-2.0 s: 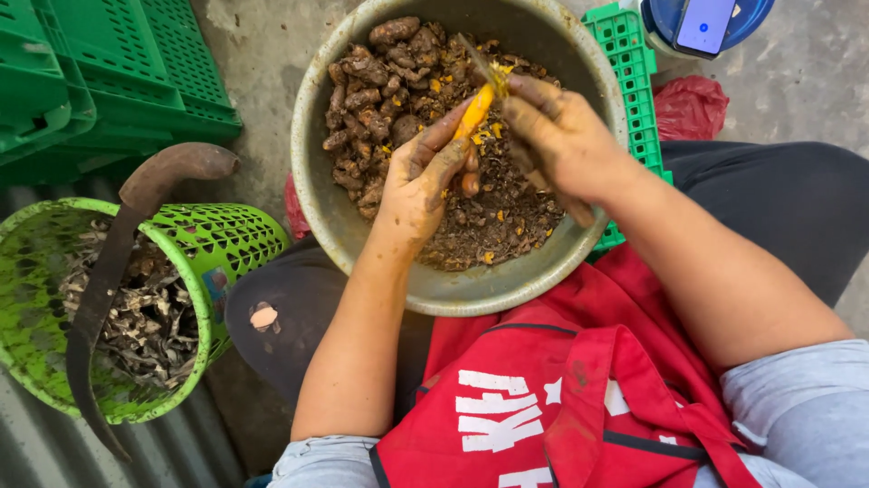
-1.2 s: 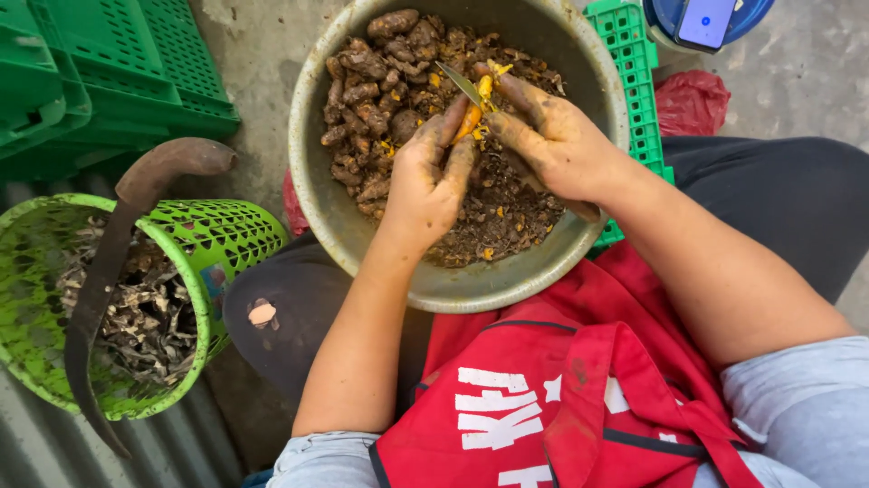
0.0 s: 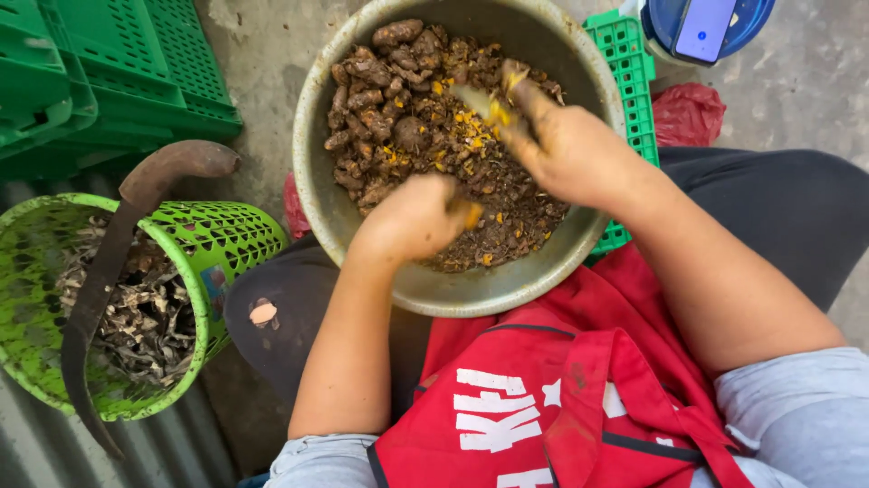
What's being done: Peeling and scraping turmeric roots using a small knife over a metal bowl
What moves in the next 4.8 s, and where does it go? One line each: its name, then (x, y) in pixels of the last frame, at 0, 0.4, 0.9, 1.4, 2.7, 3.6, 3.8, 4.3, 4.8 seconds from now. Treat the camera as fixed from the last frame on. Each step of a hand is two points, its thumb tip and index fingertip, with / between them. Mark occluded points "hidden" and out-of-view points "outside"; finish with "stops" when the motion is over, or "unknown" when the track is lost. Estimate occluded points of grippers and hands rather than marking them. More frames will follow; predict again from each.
small knife with wooden handle: (505, 119) (513, 164) (506, 166) (507, 173) (520, 127) (515, 175) (510, 182) (511, 183) (505, 169)
slender peeled turmeric root: (468, 214) (369, 96) hidden hidden hidden hidden hidden hidden hidden
left hand: (476, 211)/(446, 220) (395, 107)/(326, 40) (364, 191)/(375, 176) (388, 199)/(393, 194) (475, 116)/(471, 96) (371, 201)/(387, 185) (389, 189)/(387, 190) (426, 218)/(396, 184) (444, 190)/(432, 166)
right hand: (502, 132)/(510, 72) (515, 187)/(519, 156) (522, 196)/(508, 150) (527, 197)/(517, 165) (514, 150)/(507, 91) (526, 203)/(521, 164) (523, 208)/(517, 171) (521, 212)/(523, 176) (517, 203)/(513, 158)

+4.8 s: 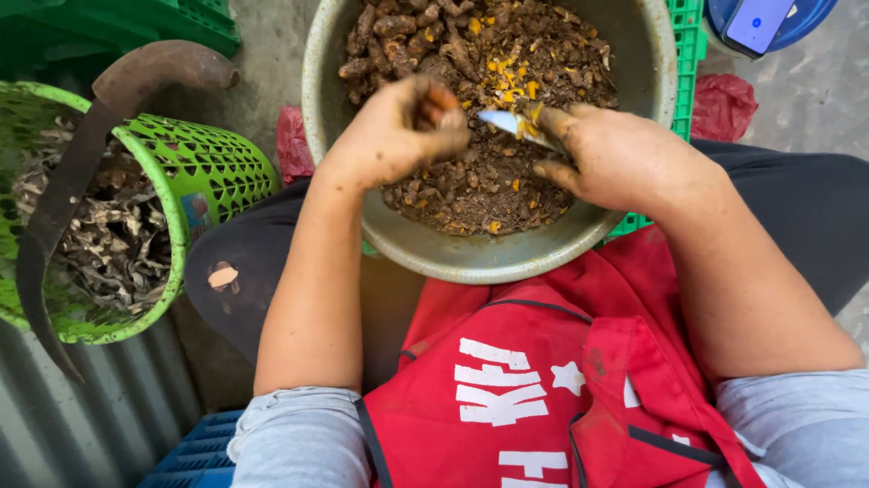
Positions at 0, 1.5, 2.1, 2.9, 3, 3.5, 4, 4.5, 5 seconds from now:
small knife with wooden handle: (532, 133) (537, 93) (532, 96) (534, 84) (535, 79) (538, 67) (527, 84) (557, 62) (552, 64)
thick stubby turmeric root: (437, 111) (522, 50) (523, 55) (511, 53) (511, 52) (506, 74) (511, 55) (527, 79) (534, 42)
left hand: (466, 144)/(457, 116) (511, 31)/(533, 24) (507, 47)/(521, 43) (505, 59)/(520, 43) (503, 60)/(518, 49) (492, 63)/(508, 48) (498, 64)/(507, 38) (530, 89)/(531, 49) (532, 58)/(533, 18)
right hand: (539, 172)/(542, 122) (533, 109)/(544, 25) (530, 112)/(548, 52) (530, 96)/(535, 28) (532, 92)/(530, 36) (527, 71)/(509, 81) (522, 92)/(532, 12) (551, 58)/(530, 45) (549, 74)/(558, 2)

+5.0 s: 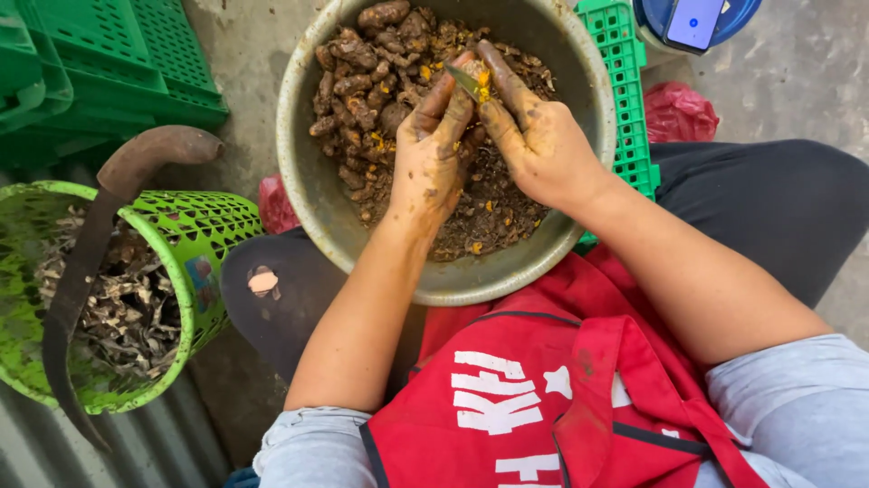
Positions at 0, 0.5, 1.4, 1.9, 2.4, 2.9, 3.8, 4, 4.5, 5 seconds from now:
small knife with wooden handle: (489, 99) (483, 101) (491, 132) (492, 108) (483, 104) (483, 94) (506, 114) (503, 116) (471, 125) (487, 86)
thick stubby turmeric root: (471, 81) (464, 90) (455, 115) (467, 121) (463, 81) (461, 104) (451, 85) (451, 81) (456, 93) (467, 103)
left hand: (471, 96)/(468, 62) (456, 98)/(457, 79) (443, 118)/(454, 105) (463, 120)/(470, 100) (453, 93)/(454, 71) (459, 115)/(456, 92) (434, 95)/(439, 74) (451, 101)/(445, 58) (446, 102)/(453, 69) (457, 111)/(458, 77)
right hand: (486, 108)/(484, 47) (478, 106)/(471, 58) (474, 92)/(442, 81) (479, 103)/(467, 114) (479, 110)/(474, 51) (474, 94)/(453, 78) (496, 75)/(454, 59) (487, 98)/(477, 45) (468, 135)/(470, 57) (483, 87)/(492, 116)

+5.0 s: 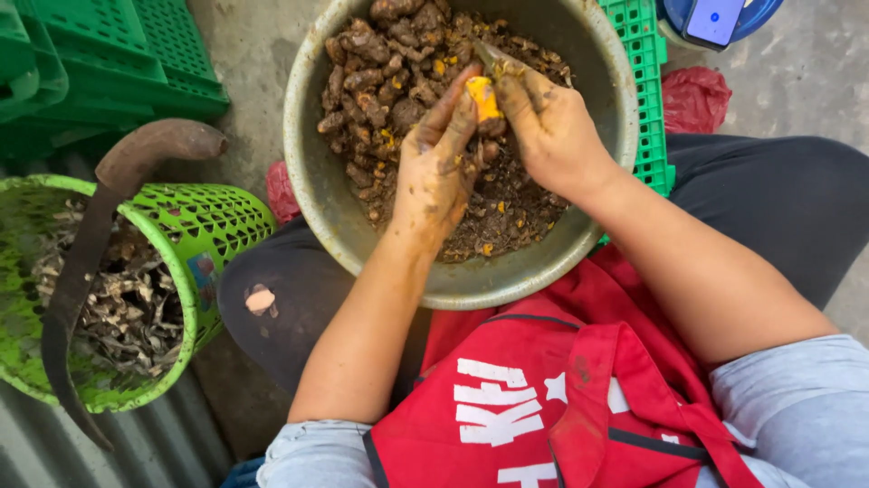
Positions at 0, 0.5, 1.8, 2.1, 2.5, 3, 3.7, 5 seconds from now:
small knife with wooden handle: (505, 84) (487, 96) (497, 104) (526, 127) (518, 95) (479, 116) (473, 122) (489, 122)
thick stubby turmeric root: (483, 102) (470, 83) (462, 97) (472, 91) (490, 100) (454, 88) (445, 82) (466, 97)
left hand: (473, 110)/(474, 74) (466, 97)/(458, 58) (453, 100)/(455, 63) (458, 99)/(465, 63) (482, 102)/(481, 66) (433, 89)/(438, 67) (433, 96)/(441, 75) (458, 86)/(474, 77)
right hand: (503, 86)/(509, 115) (485, 107)/(477, 53) (484, 100)/(495, 126) (513, 83)/(489, 85) (513, 93)/(491, 62) (489, 128)/(489, 76) (475, 136)/(482, 137) (487, 135)/(479, 68)

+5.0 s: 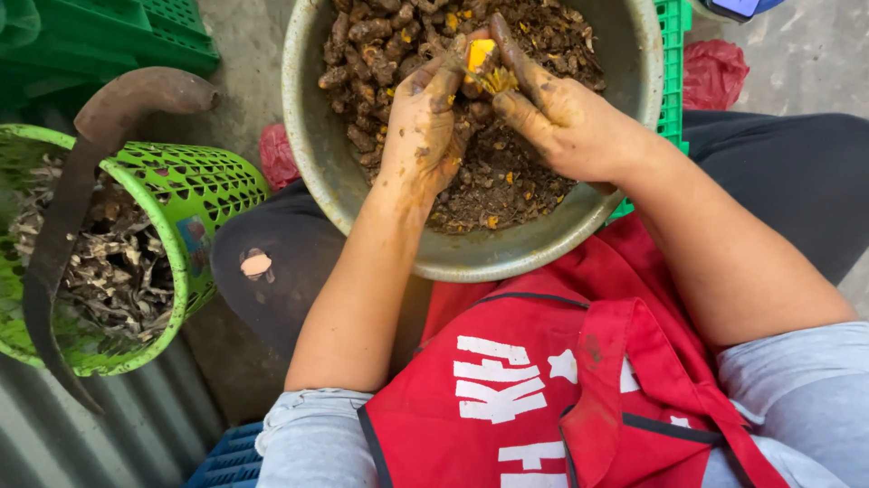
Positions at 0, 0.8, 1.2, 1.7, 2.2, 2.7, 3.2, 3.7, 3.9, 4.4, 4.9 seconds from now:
small knife with wooden handle: (502, 87) (489, 83) (490, 87) (508, 54) (494, 92) (496, 57) (489, 78) (519, 101) (489, 80) (497, 70) (500, 65)
thick stubby turmeric root: (478, 60) (471, 54) (473, 52) (482, 66) (481, 58) (484, 79) (477, 66) (483, 75) (473, 57) (483, 60) (487, 57)
left hand: (470, 46)/(487, 37) (459, 56)/(469, 43) (459, 48)/(477, 31) (473, 52)/(491, 38) (468, 57)/(477, 52) (471, 74)/(485, 68) (468, 64)/(475, 39) (479, 73)/(477, 40) (468, 67)/(474, 29) (477, 72)/(478, 42) (482, 73)/(481, 42)
right hand: (500, 101)/(494, 26) (487, 96)/(486, 17) (491, 97)/(491, 16) (511, 64)/(506, 13) (489, 105)/(496, 19) (497, 69)/(488, 30) (490, 89)/(484, 27) (498, 55)/(472, 67) (491, 89)/(484, 27) (501, 81)/(493, 25) (504, 75)/(496, 23)

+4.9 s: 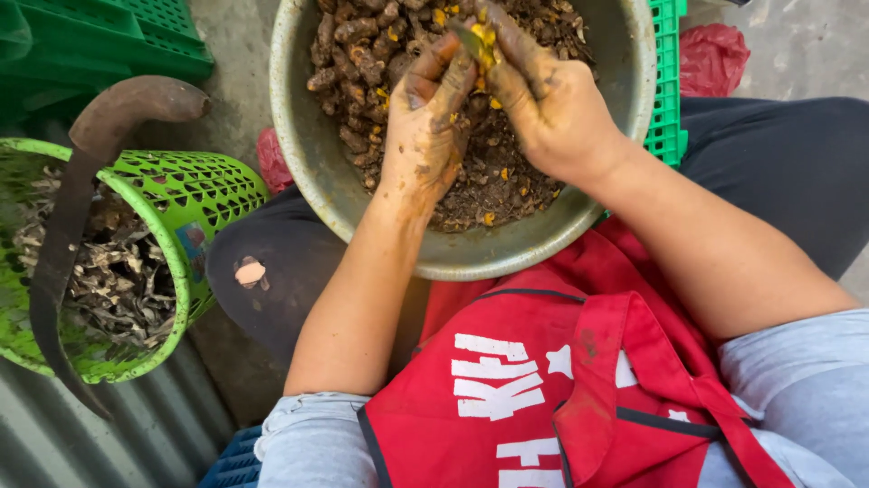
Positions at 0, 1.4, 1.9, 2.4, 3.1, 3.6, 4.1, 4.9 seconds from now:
small knife with wooden handle: (489, 60) (539, 93) (499, 65) (538, 106) (496, 82) (537, 67) (487, 69) (486, 67)
thick stubby turmeric root: (475, 52) (485, 44) (483, 51) (479, 55) (474, 47) (496, 67) (477, 50) (473, 54)
left hand: (471, 68)/(470, 36) (471, 64)/(479, 35) (481, 68)/(482, 27) (484, 78)/(473, 26) (456, 66)/(469, 11) (489, 76)/(483, 35) (465, 71)/(467, 27) (454, 66)/(465, 35)
right hand: (493, 70)/(483, 16) (525, 38)/(531, 84) (502, 77)/(481, 25) (519, 43)/(499, 95) (495, 97)/(496, 14) (509, 5)/(504, 51) (484, 78)/(482, 11) (480, 78)/(477, 5)

